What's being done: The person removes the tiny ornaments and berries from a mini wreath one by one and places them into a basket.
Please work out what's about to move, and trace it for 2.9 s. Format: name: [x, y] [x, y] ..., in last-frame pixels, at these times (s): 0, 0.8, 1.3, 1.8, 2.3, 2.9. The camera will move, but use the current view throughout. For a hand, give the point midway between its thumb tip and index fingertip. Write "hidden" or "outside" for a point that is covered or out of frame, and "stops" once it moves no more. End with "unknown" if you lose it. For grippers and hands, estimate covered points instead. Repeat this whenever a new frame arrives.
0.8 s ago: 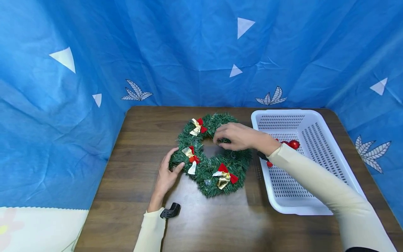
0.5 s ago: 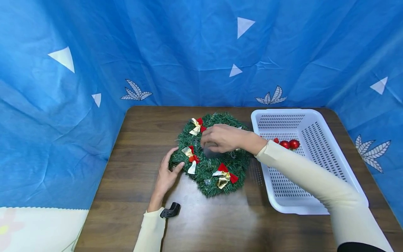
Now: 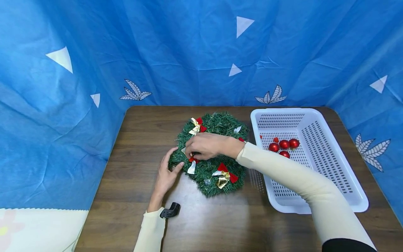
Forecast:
small red berry ornament: [192, 159] [192, 159] [196, 152] [207, 145] [218, 140] [260, 136]
right hand: [191, 160] [190, 164] [194, 158] [204, 152] [215, 146] [258, 140]

